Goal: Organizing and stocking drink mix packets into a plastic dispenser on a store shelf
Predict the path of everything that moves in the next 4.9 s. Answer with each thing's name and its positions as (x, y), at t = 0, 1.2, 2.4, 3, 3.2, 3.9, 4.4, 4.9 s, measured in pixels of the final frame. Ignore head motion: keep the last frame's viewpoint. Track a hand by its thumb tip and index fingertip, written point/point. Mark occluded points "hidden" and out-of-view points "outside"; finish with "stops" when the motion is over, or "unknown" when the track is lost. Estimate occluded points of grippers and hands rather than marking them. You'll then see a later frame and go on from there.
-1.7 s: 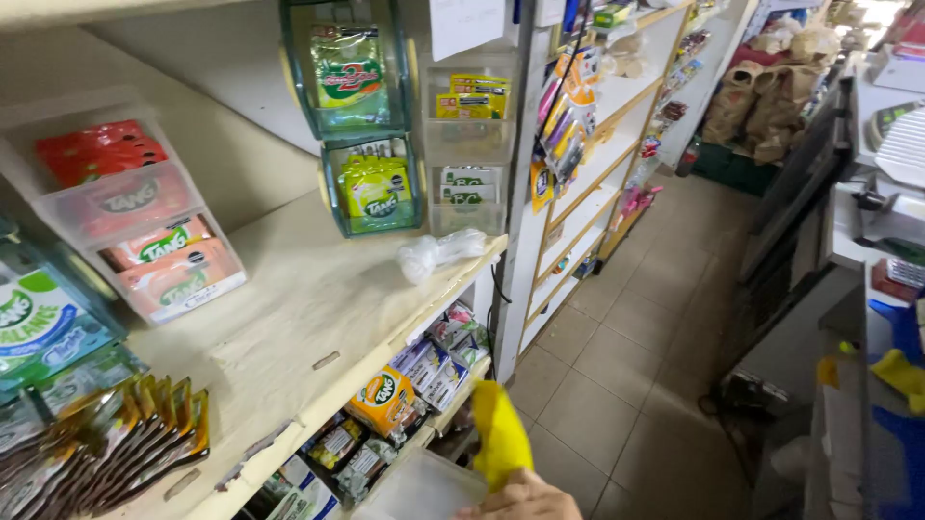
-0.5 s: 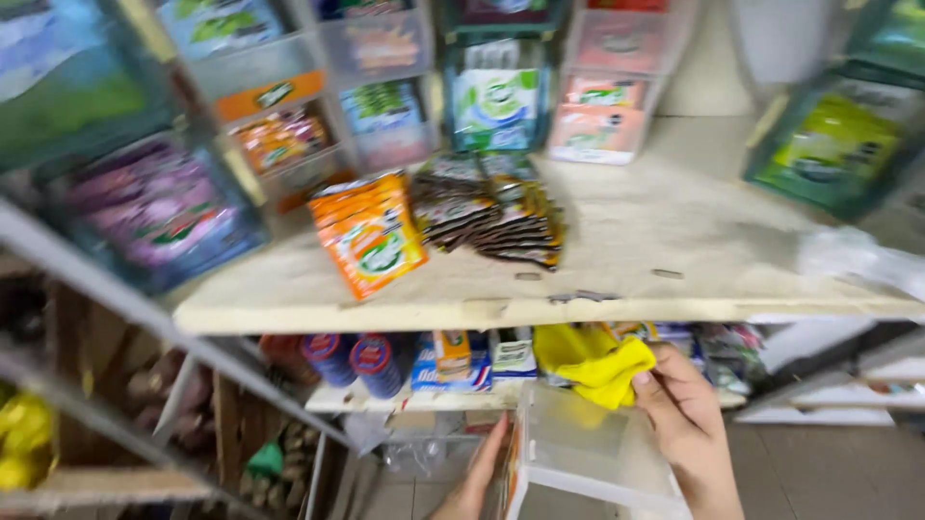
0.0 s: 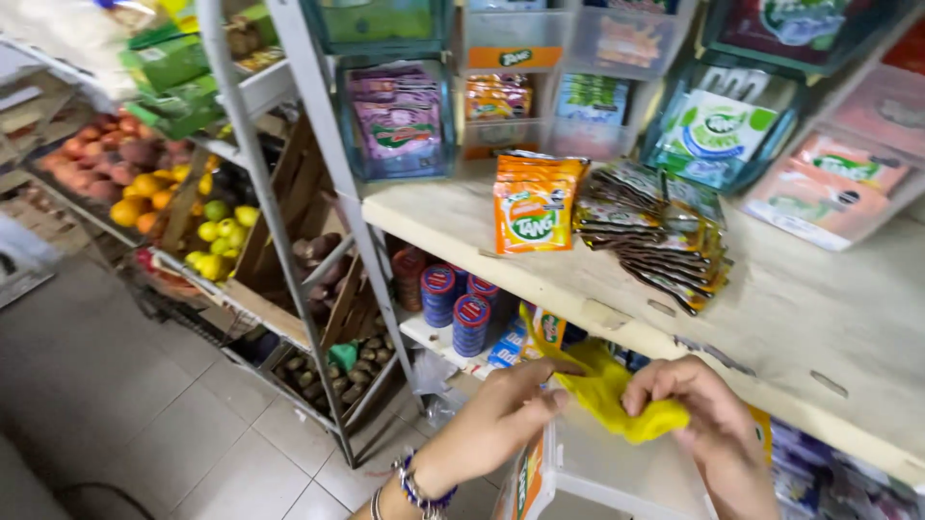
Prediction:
yellow cleaning cloth: (604, 390) (576, 357) (514, 324) (600, 365) (617, 370) (629, 404) (614, 387) (605, 388)
clear plastic Tang dispenser with Naranja Banana label: (607, 488) (554, 485) (578, 503) (572, 505) outside (594, 495) (593, 480) (591, 483)
left hand: (565, 393)/(572, 386) (493, 392)/(471, 355) (561, 362)/(566, 353) (603, 430)/(603, 413) (624, 438)/(611, 423) (563, 385)/(559, 375) (546, 380)/(530, 362) (543, 377)/(526, 369)
right hand: (670, 423)/(655, 399) (710, 332)/(704, 321) (638, 422)/(626, 401) (664, 447)/(630, 416) (689, 430)/(653, 409) (716, 472)/(723, 466) (706, 448)/(712, 443) (701, 442)/(698, 445)

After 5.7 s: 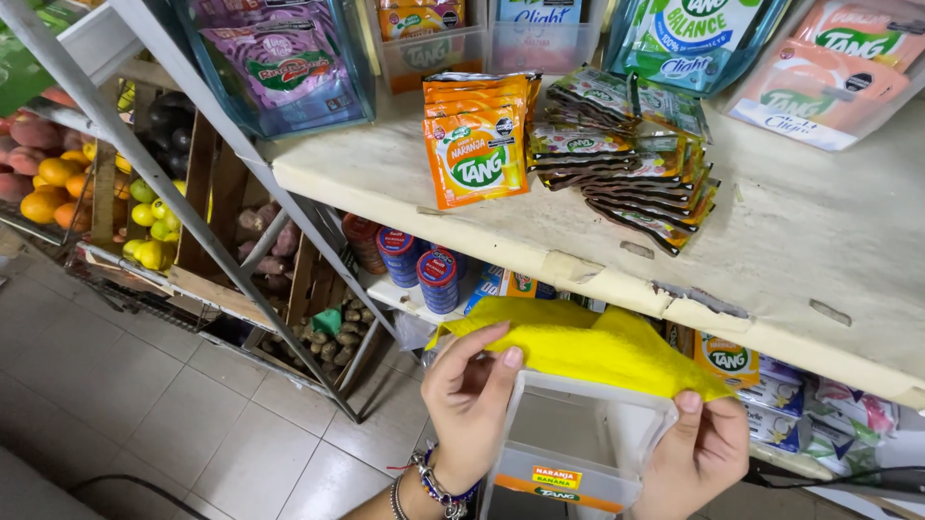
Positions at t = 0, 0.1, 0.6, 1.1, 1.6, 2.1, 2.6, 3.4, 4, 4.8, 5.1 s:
yellow cleaning cloth: (585, 348) (586, 348) (576, 339) (573, 334) (575, 330) (570, 335) (562, 332) (568, 329) (563, 325) (557, 335) (546, 331)
clear plastic Tang dispenser with Naranja Banana label: (574, 452) (574, 451) (567, 444) (565, 438) (566, 434) (560, 436) (556, 433) (552, 429) (549, 427) (548, 439) (541, 437)
left hand: (514, 351)/(507, 329) (516, 357)/(506, 332) (491, 345)/(479, 321) (510, 341)/(485, 306) (511, 335)/(476, 291) (500, 345)/(453, 298) (483, 346)/(493, 342) (491, 347)/(494, 356) (484, 345)/(472, 353) (483, 352)/(484, 358) (479, 345)/(481, 337)
right hand: (692, 391)/(691, 390) (693, 395)/(691, 398) (673, 389)/(671, 394) (669, 397)/(673, 399) (677, 392)/(681, 389) (663, 391)/(666, 391) (660, 388)/(665, 389) (663, 386)/(669, 381) (652, 380)/(660, 378) (646, 377)/(650, 385) (638, 376)/(644, 385)

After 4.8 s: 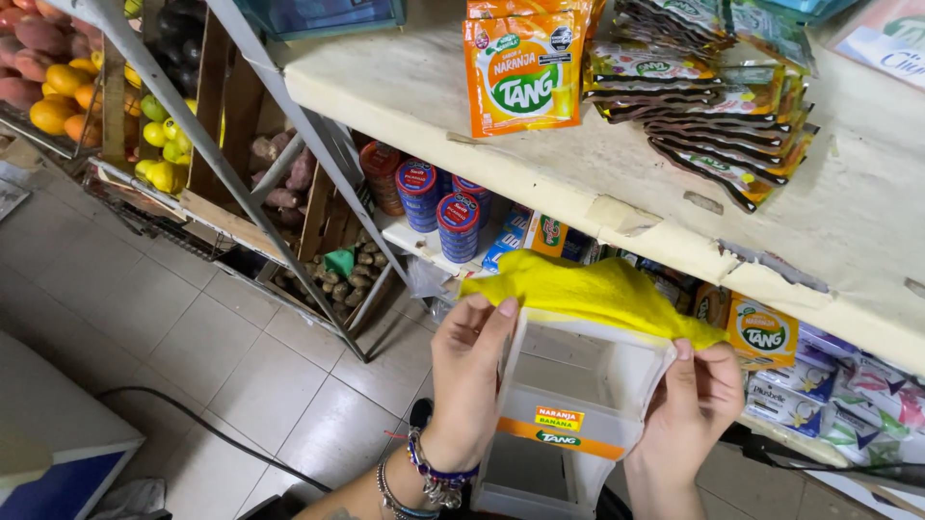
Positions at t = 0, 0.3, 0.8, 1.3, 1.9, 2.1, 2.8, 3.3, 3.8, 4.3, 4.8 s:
yellow cleaning cloth: (593, 295) (580, 290) (559, 275) (555, 279) (570, 288) (582, 310) (606, 322) (601, 307) (602, 299) (586, 293) (593, 314)
clear plastic Tang dispenser with Naranja Banana label: (569, 404) (563, 402) (545, 386) (537, 386) (591, 419) (600, 443) (590, 465) (579, 459) (583, 448) (576, 435) (599, 448)
left hand: (509, 305)/(509, 312) (504, 298)/(508, 289) (485, 288)/(471, 322) (461, 285)/(462, 308) (503, 301)/(519, 279) (544, 330)/(530, 332) (599, 378)/(573, 331) (603, 353)/(572, 324) (583, 336)/(594, 297) (518, 304)/(524, 266) (540, 338)/(547, 327)
right hand: (686, 350)/(689, 359) (677, 347)/(683, 358) (662, 334)/(671, 335) (640, 330)/(646, 340) (696, 345)/(693, 341) (715, 382)/(728, 372) (734, 393)/(751, 384) (719, 374)/(725, 373) (713, 360)/(713, 352) (707, 367)/(701, 352) (742, 357)/(747, 375)

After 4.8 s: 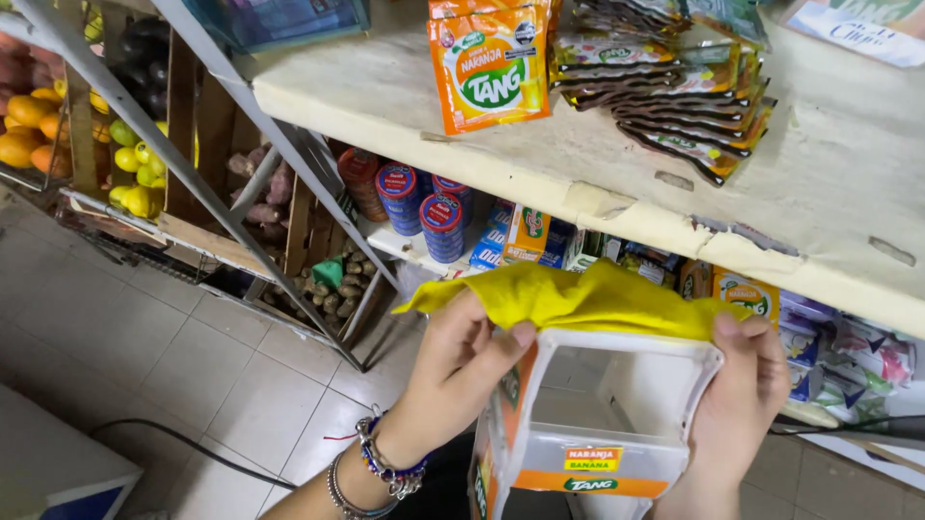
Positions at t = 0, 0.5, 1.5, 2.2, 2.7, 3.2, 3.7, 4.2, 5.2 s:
yellow cleaning cloth: (578, 300) (595, 289) (618, 295) (621, 298) (637, 289) (650, 305) (611, 318) (590, 323) (583, 302)
clear plastic Tang dispenser with Naranja Banana label: (596, 430) (585, 434) (577, 426) (587, 427) (582, 417) (595, 436) (608, 408) (588, 397) (583, 395)
left hand: (527, 327)/(533, 317) (535, 294)/(527, 270) (555, 293)/(565, 264) (561, 291)/(563, 278) (586, 283)/(594, 276) (611, 324)/(585, 305) (566, 355)/(569, 358) (542, 376)/(554, 362) (559, 347)/(539, 310)
right hand: (725, 329)/(732, 346) (713, 352)/(724, 333) (709, 360)/(713, 357) (698, 348)/(717, 343) (706, 341)/(727, 339) (713, 360)/(754, 359) (688, 377)/(730, 381) (671, 355)/(685, 345) (668, 350)/(688, 330)

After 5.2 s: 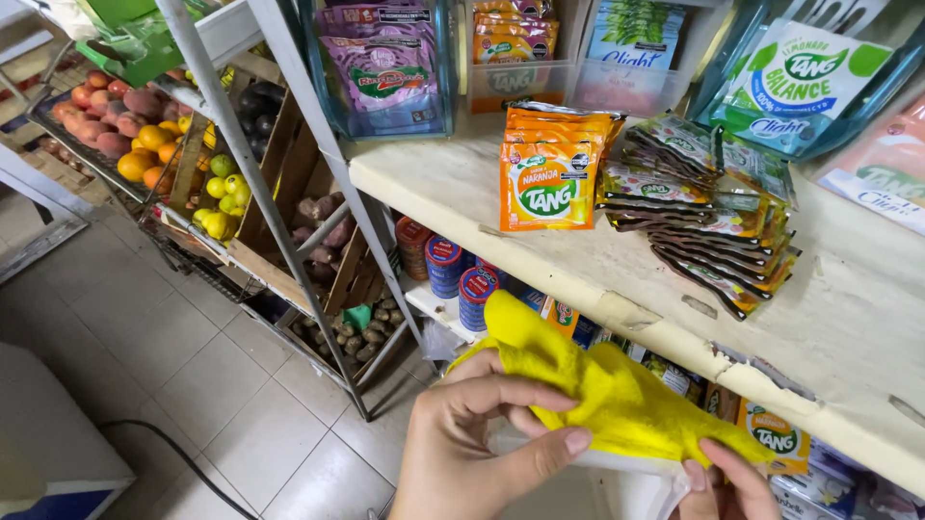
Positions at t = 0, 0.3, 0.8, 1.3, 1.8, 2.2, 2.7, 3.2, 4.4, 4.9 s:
yellow cleaning cloth: (607, 397) (604, 394) (599, 393) (596, 403) (609, 411) (586, 387) (605, 377) (649, 424) (632, 391) (598, 353)
clear plastic Tang dispenser with Naranja Banana label: (596, 491) (594, 496) (589, 503) outside outside (585, 509) (602, 512) outside (643, 490) (585, 440)
left hand: (583, 438)/(568, 400) (582, 443)/(565, 402) (544, 418)/(575, 413) (575, 448)/(605, 454) (603, 467)/(604, 439) (554, 407)/(563, 407) (580, 402)/(589, 390) (620, 447)/(617, 425) (588, 416)/(574, 400) (532, 390)/(533, 331)
right hand: (687, 461)/(710, 445) (692, 459)/(706, 441) (684, 457)/(693, 431) (669, 479)/(671, 447) (676, 509)/(715, 469) (668, 467)/(671, 438) (699, 453)/(689, 434) (769, 513)/(754, 489) (730, 472)/(709, 434) (674, 435)/(651, 399)

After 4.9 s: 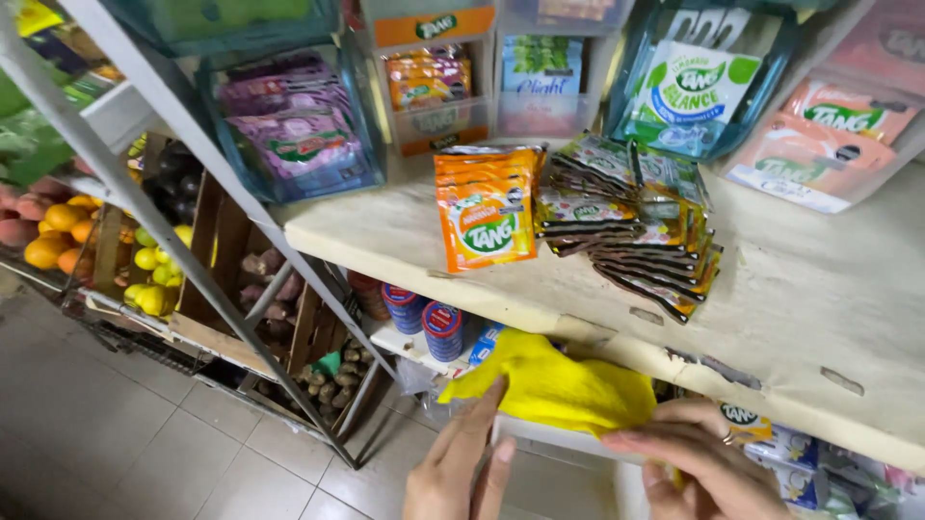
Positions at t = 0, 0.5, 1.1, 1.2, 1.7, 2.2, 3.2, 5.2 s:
yellow cleaning cloth: (564, 387) (503, 405) (448, 484) (450, 484) (499, 454) (585, 430) (528, 378) (556, 435)
clear plastic Tang dispenser with Naranja Banana label: (567, 480) (508, 498) outside outside outside outside (532, 439) outside
left hand: (506, 440)/(498, 378) (440, 472)/(424, 436) outside outside outside outside (507, 390)/(508, 398) (499, 513)/(463, 468)
right hand: (648, 454)/(620, 423) (600, 474)/(590, 431) (553, 510)/(533, 494) (554, 508)/(543, 499) (604, 494)/(584, 475) (605, 514)/(618, 468) (551, 440)/(556, 401) outside/(676, 501)

